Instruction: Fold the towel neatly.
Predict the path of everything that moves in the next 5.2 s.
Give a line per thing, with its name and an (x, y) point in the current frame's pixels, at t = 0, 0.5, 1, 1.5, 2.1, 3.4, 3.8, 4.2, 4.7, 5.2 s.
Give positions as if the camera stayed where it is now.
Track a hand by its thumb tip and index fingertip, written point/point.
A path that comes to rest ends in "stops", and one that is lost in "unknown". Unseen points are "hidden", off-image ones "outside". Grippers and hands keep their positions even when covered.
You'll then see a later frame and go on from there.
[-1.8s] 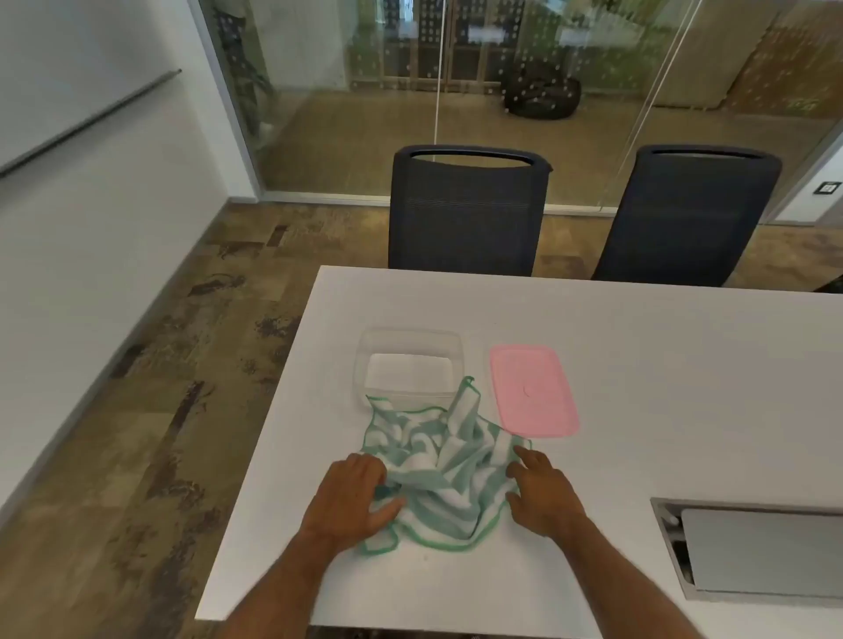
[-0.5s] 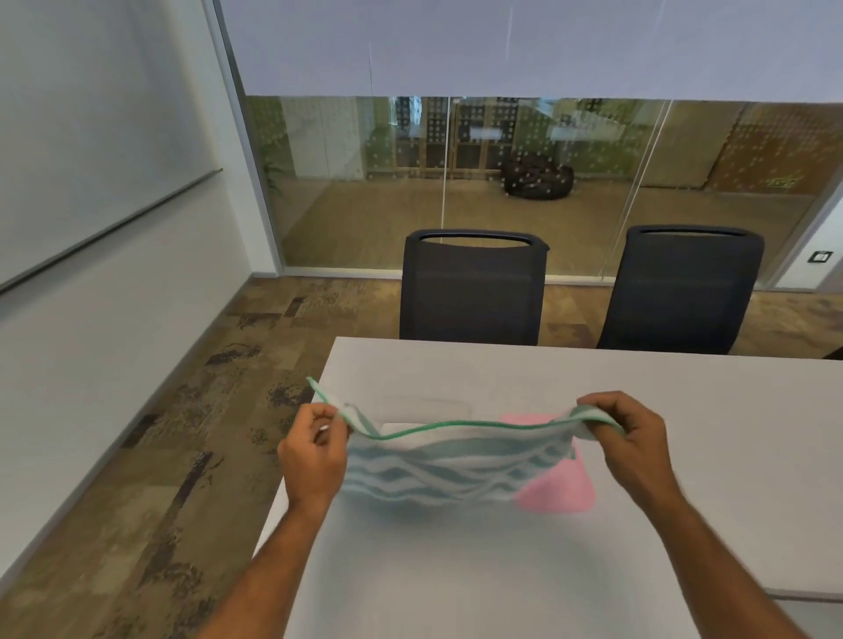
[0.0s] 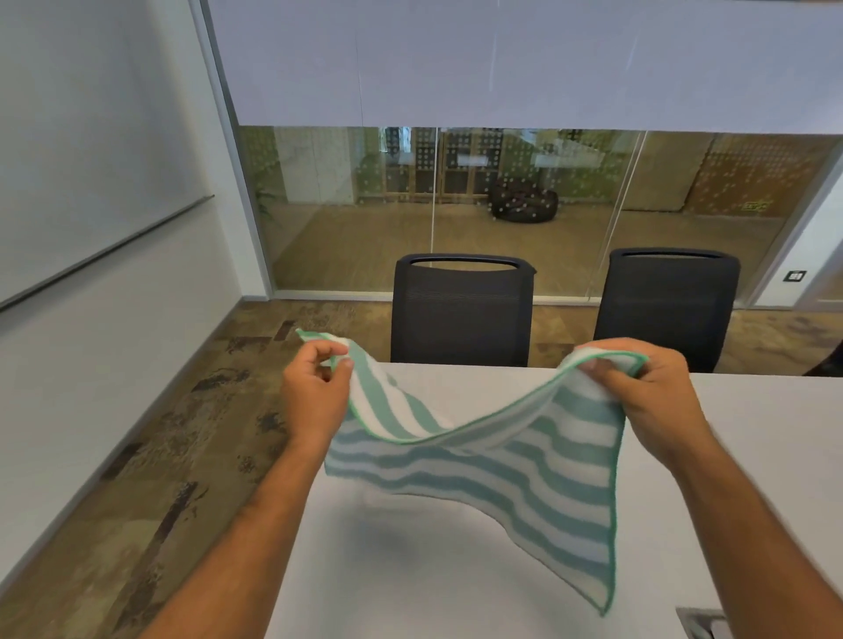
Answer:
green and white striped towel: (487, 461) (476, 455) (470, 445) (469, 443) (489, 403) (473, 411) (482, 407) (493, 408) (499, 414) (483, 441)
left hand: (347, 358)/(344, 351) (430, 360)/(478, 329) (442, 369)/(500, 331) (448, 371)/(499, 344) (391, 353)/(403, 361) (392, 359)/(385, 372) (396, 402)/(394, 407) (417, 428)/(411, 417) (391, 418)/(381, 407) (530, 327)/(517, 300)
right hand: (587, 356)/(583, 353) (513, 350)/(503, 339) (508, 339)/(501, 301) (500, 352)/(503, 340) (551, 325)/(556, 319) (512, 323)/(507, 308) (535, 309)/(529, 293) (549, 306)/(541, 288) (555, 304)/(550, 282) (514, 334)/(505, 316)

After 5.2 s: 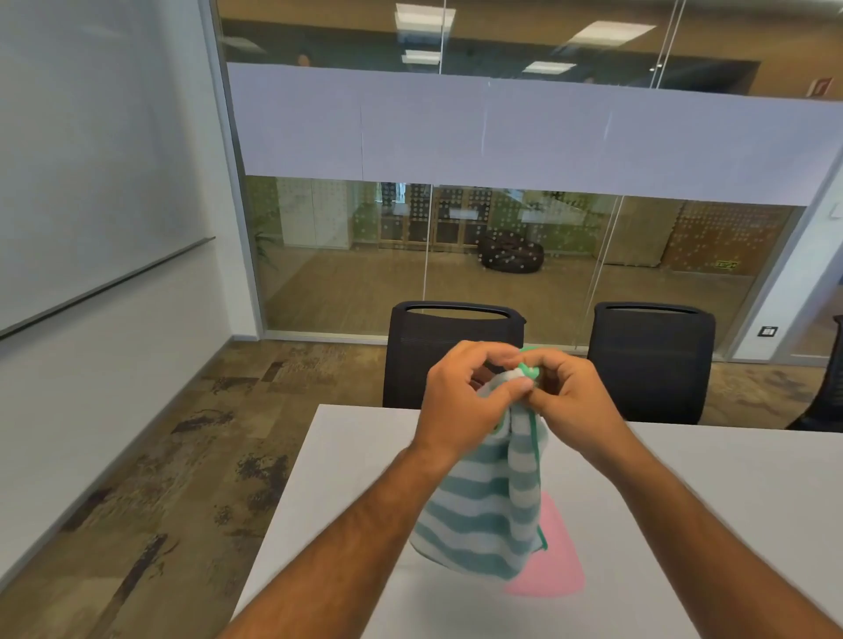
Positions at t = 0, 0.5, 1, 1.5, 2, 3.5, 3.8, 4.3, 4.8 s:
green and white striped towel: (483, 487) (475, 466) (460, 426) (572, 511) (521, 474) (448, 463) (475, 486) (463, 450) (449, 448)
left hand: (527, 378)/(515, 353) (399, 340)/(413, 333) (358, 332)/(372, 332) (416, 400)/(420, 398) (454, 462)/(454, 440) (386, 338)/(392, 350) (383, 343)/(414, 379) (400, 394)/(389, 357) (394, 377)/(393, 370)
right hand: (511, 384)/(503, 366) (573, 373)/(569, 358) (567, 364)/(562, 362) (555, 378)/(548, 372) (577, 351)/(569, 345) (516, 433)/(486, 428) (513, 437)/(478, 424) (534, 398)/(510, 400) (532, 408)/(522, 406)

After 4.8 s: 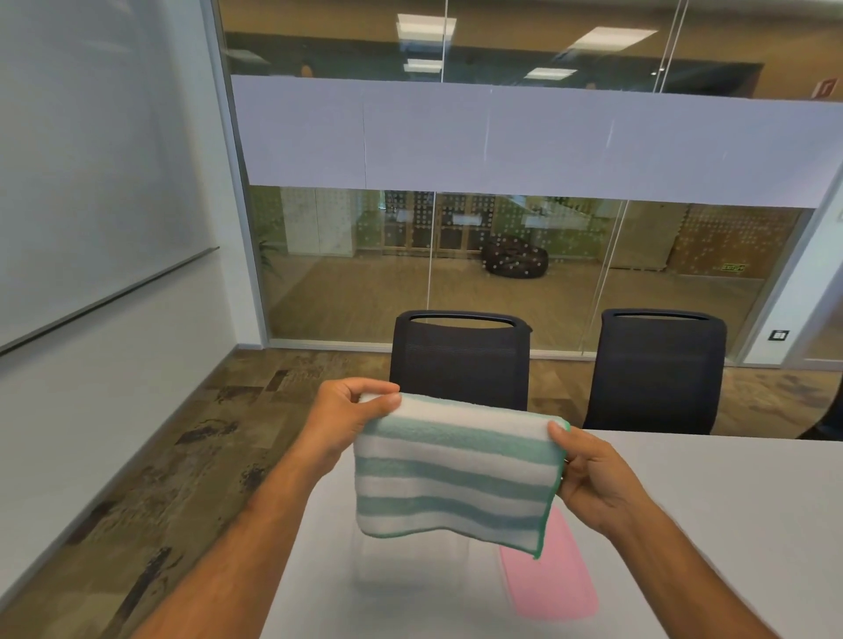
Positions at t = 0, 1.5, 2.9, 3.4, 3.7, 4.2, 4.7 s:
green and white striped towel: (456, 470) (440, 498) (444, 487) (440, 473) (452, 482) (459, 488) (463, 460)
left hand: (399, 395)/(398, 387) (469, 423)/(470, 417) (416, 440)/(390, 418) (422, 392)/(394, 386) (409, 378)/(377, 364) (432, 468)/(435, 450) (416, 451)/(427, 422)
right hand: (542, 427)/(531, 424) (486, 464)/(491, 412) (506, 424)/(510, 419) (472, 482)/(462, 450) (477, 474)/(456, 446) (483, 467)/(471, 437) (516, 460)/(498, 441)

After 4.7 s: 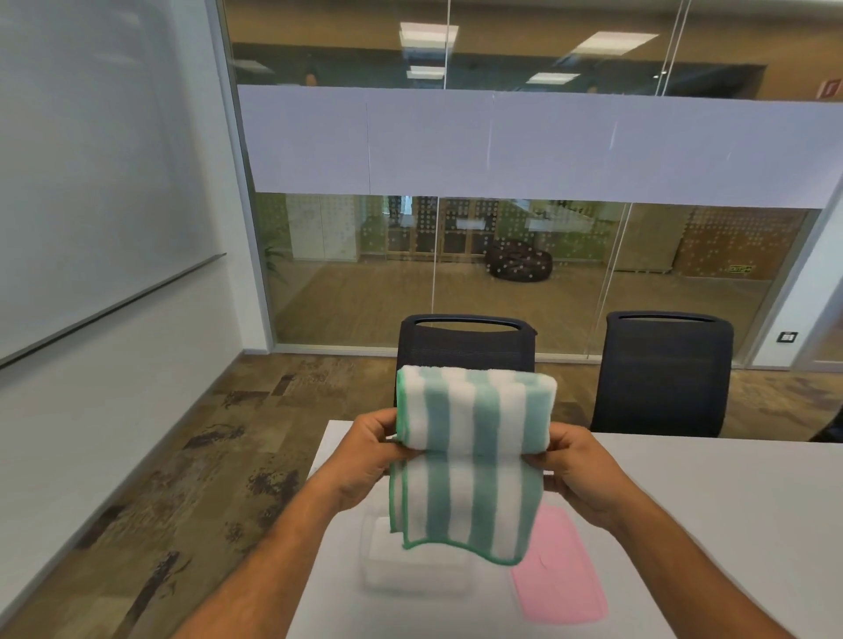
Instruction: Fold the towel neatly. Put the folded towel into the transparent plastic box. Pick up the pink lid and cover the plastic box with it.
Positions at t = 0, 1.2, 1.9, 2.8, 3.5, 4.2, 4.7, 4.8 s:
green and white striped towel: (470, 461) (453, 475) (423, 497) (419, 533) stops
pink plastic lid: (557, 567) (557, 567) (557, 567) (557, 567) (557, 567) (547, 567) (534, 492) (523, 478)
left hand: (423, 453)/(433, 424) (425, 460)/(414, 435) (382, 491)/(383, 481) (403, 520)/(400, 501) (470, 498)/(474, 477) (555, 554)/(510, 537) (502, 461)/(505, 484) (485, 447)/(495, 471)
right hand: (522, 461)/(505, 443) (492, 459)/(487, 453) (464, 511)/(450, 484) (448, 530)/(444, 525) (537, 494)/(535, 489) (589, 571)/(592, 585) (564, 494)/(567, 483) (551, 477)/(549, 466)

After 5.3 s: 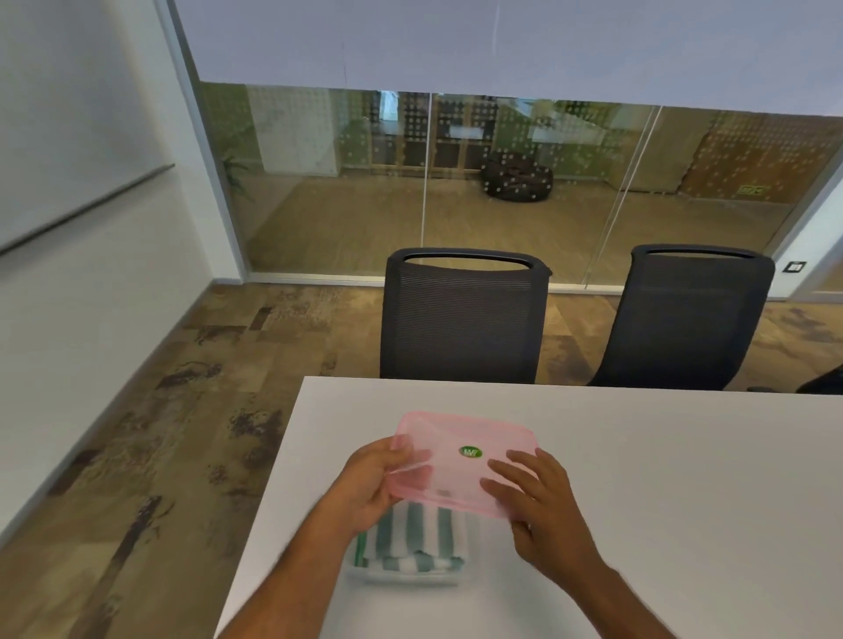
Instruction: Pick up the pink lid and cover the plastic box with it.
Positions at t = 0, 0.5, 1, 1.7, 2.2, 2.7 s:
pink plastic lid: (464, 462) (423, 507) (417, 528) stops
left hand: (417, 451)/(422, 446) (369, 501)/(362, 470) (373, 532)/(350, 505) (373, 515)/(345, 490) (361, 470)/(354, 482) (359, 473)/(354, 490)
right hand: (501, 506)/(483, 476) (463, 515)/(482, 483) (465, 535)/(484, 507) (458, 523)/(477, 501) (457, 527)/(472, 508) (457, 526)/(475, 515)

